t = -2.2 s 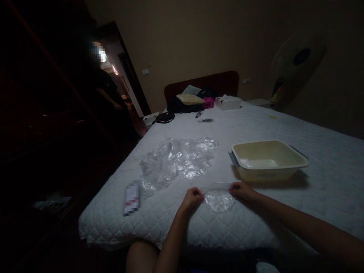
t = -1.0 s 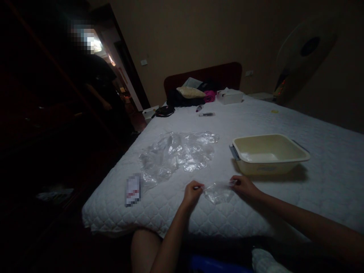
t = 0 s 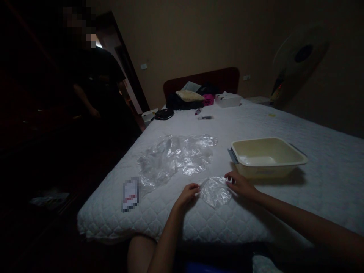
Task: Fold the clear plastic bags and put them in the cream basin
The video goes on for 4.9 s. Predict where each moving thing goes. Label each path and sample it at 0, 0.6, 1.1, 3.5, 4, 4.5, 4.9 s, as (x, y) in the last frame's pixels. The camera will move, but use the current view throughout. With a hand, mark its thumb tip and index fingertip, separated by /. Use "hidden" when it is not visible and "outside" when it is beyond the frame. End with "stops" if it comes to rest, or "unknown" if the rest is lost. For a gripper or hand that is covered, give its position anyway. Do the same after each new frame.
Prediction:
clear plastic bag: (216, 191) (215, 191) (215, 192) (215, 198) (215, 197) (211, 197) (212, 200)
left hand: (201, 188)/(200, 187) (200, 183)/(200, 189) (203, 189)/(200, 187) (200, 204)/(204, 202) (203, 204)/(206, 203) (202, 204)/(207, 202) (204, 207)/(206, 207)
right hand: (227, 183)/(225, 179) (225, 178)/(230, 184) (223, 183)/(229, 185) unknown

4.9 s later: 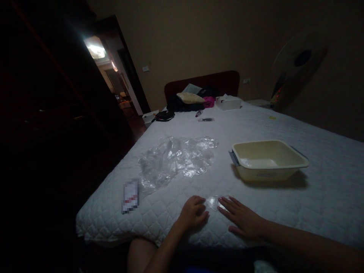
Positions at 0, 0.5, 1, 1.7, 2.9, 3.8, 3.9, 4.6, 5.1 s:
clear plastic bag: (213, 202) (218, 202) (222, 199) (217, 189) (219, 194) (218, 187) stops
left hand: (205, 210)/(207, 210) (217, 217)/(220, 202) (217, 216)/(217, 200) (213, 214)/(209, 194) (213, 201)/(217, 195) (214, 194)/(216, 195) (214, 193)/(216, 195) (215, 192)/(216, 196) (211, 191)/(213, 195)
right hand: (232, 229)/(219, 209) (236, 229)/(221, 209) (244, 215)/(231, 197) (222, 216)/(213, 200) (228, 203)/(222, 202) (224, 193)/(224, 196) (224, 191)/(224, 195) (228, 197)/(222, 188) (226, 209)/(217, 193)

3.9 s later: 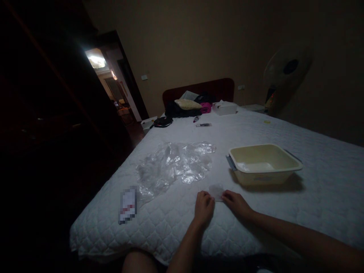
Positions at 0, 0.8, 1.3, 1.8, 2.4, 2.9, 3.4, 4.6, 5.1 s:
clear plastic bag: (216, 193) (217, 194) (217, 194) (217, 194) (216, 194) (217, 198) (219, 191) (244, 166) (241, 165)
left hand: (213, 199)/(215, 201) (213, 198)/(214, 202) (210, 198)/(212, 201) (211, 203)/(216, 195) (212, 202)/(215, 197) (205, 194)/(210, 194) (214, 192)/(214, 193) (203, 190)/(204, 193) (202, 189)/(204, 192)
right hand: (223, 197)/(223, 201) (227, 202)/(221, 194) (226, 215)/(216, 199) (226, 217)/(217, 199) (222, 204)/(220, 206) (218, 187)/(217, 190) (218, 183)/(219, 184) (242, 161)/(242, 159) unknown

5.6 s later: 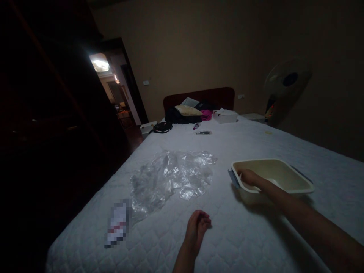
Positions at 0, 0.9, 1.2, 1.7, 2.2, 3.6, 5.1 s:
clear plastic bag: hidden (190, 185) (196, 193) (203, 185) (208, 207) (217, 229) (220, 229)
left hand: (201, 212)/(204, 216) (198, 214)/(201, 217) (197, 214)/(201, 216) (197, 214)/(201, 216) (196, 216)/(201, 210) (200, 228)/(197, 209) (189, 212)/(200, 215)
right hand: (241, 176)/(238, 175) (205, 193)/(196, 187) (208, 196)/(206, 198) (209, 183)/(213, 187) (212, 207)/(213, 207) (222, 194)/(221, 192) (209, 213)/(217, 220)

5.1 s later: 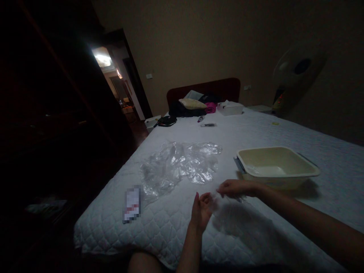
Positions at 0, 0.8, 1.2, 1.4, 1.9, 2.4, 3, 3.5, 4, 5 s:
clear plastic bag: (227, 205) (231, 205) (231, 210) (230, 206) (228, 194) (233, 214) (231, 211) (229, 212) (228, 211) (228, 200)
left hand: (198, 192)/(208, 195) (208, 196)/(212, 194) (209, 196)/(212, 194) (209, 197)/(214, 196) (205, 197)/(206, 194) (204, 198)/(203, 197) (205, 202)/(204, 199) (211, 207)/(212, 197) (209, 207)/(209, 203) (204, 208)/(210, 203)
right hand: (217, 191)/(225, 197) (229, 176)/(229, 178) (229, 187)/(234, 195) (228, 183)/(233, 187) (231, 172)/(231, 173) (227, 183)/(230, 186) (234, 185)/(232, 181) (232, 203)/(226, 189) (232, 196)/(229, 186) (211, 204)/(209, 205)

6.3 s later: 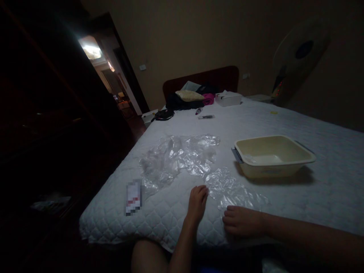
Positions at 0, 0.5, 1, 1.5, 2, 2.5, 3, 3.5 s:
left hand: (207, 194)/(209, 189) (213, 202)/(216, 200) (214, 203)/(218, 199) (214, 203)/(219, 197) (217, 205)/(221, 199) (215, 200)/(219, 195) (215, 200)/(219, 195) (222, 202)/(225, 198)
right hand: (228, 229)/(228, 228) (227, 224)/(226, 225) (219, 186)/(218, 186) (220, 187)/(221, 189) (223, 184)/(221, 182) (227, 188)/(223, 187) (251, 225)/(237, 219) (242, 219)/(239, 221)

